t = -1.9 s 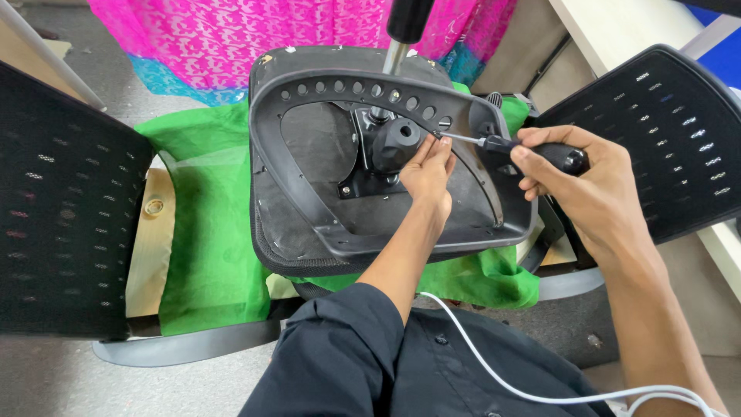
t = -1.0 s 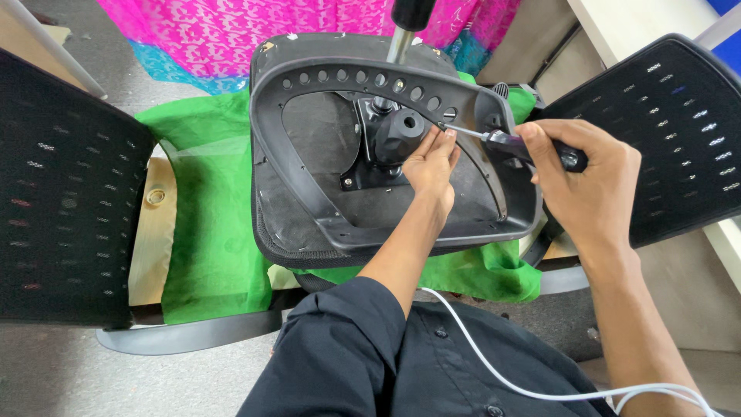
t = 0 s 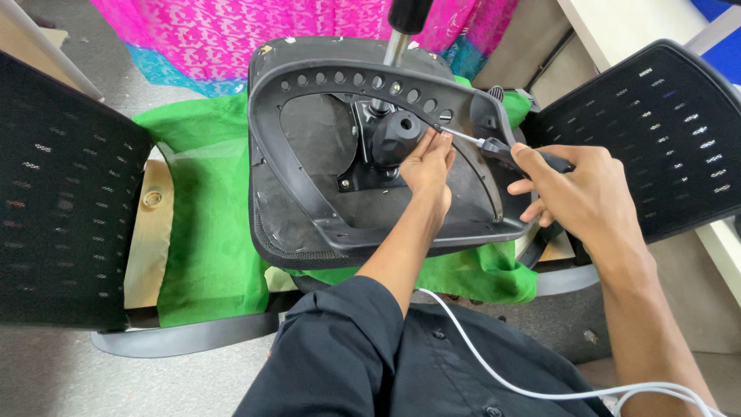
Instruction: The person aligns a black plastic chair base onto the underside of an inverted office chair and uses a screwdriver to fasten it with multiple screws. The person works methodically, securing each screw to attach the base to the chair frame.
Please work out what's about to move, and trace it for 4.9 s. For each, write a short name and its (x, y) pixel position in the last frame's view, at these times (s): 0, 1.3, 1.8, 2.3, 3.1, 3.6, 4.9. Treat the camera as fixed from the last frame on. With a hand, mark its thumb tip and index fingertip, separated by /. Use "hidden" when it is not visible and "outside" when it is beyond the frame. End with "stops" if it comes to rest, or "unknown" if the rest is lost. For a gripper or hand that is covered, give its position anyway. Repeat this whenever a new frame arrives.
black-handled screwdriver: (504, 151) (502, 161) (489, 148) (501, 157) (489, 155) (501, 157) (504, 148)
right hand: (520, 149)/(526, 160) (502, 188)/(498, 143) (498, 152)/(503, 148) (483, 176)/(495, 133) (504, 151)/(504, 154) (506, 185)/(514, 145) (507, 175)/(517, 135)

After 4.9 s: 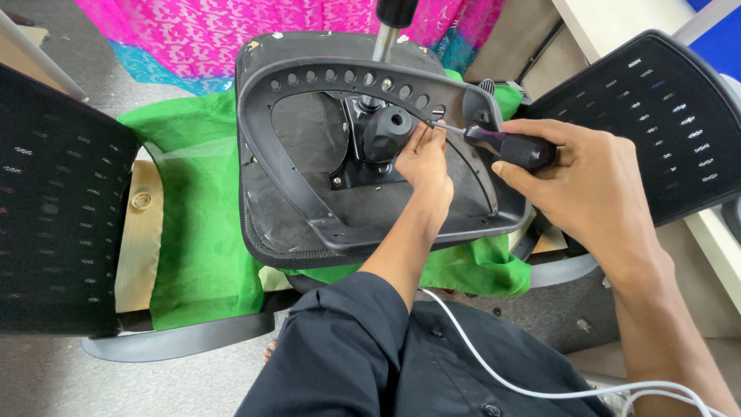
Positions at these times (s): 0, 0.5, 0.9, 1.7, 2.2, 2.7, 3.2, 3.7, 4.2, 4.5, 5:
black-handled screwdriver: (498, 142) (485, 134) (497, 147) (493, 145) (480, 147) (486, 144) (486, 144) (480, 144) (492, 143) stops
right hand: (500, 170)/(510, 128) (495, 133)/(503, 136) (526, 127)/(519, 176) (491, 163)/(501, 137) (500, 140)/(491, 150) (474, 148)/(497, 125) (481, 163)/(488, 129) (499, 136)/(492, 166) (483, 167)/(493, 127) (483, 162)/(489, 130) (507, 131)/(496, 159)

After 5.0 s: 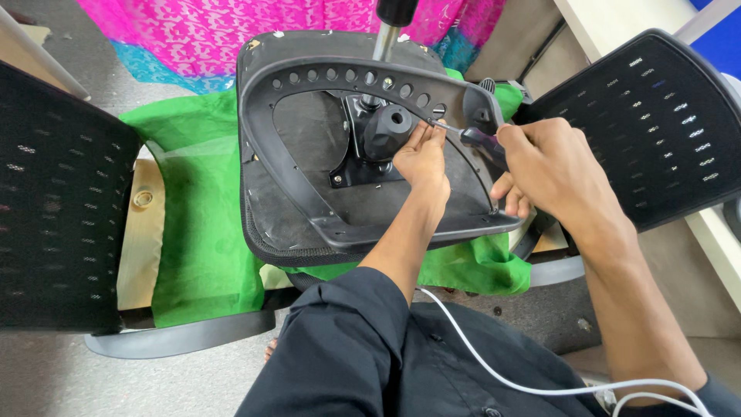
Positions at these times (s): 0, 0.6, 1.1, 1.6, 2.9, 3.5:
right hand: (506, 128)/(496, 157) (490, 170)/(497, 132) (495, 135)/(496, 141) (499, 132)/(498, 174) (518, 118)/(514, 163) (489, 164)/(490, 127)

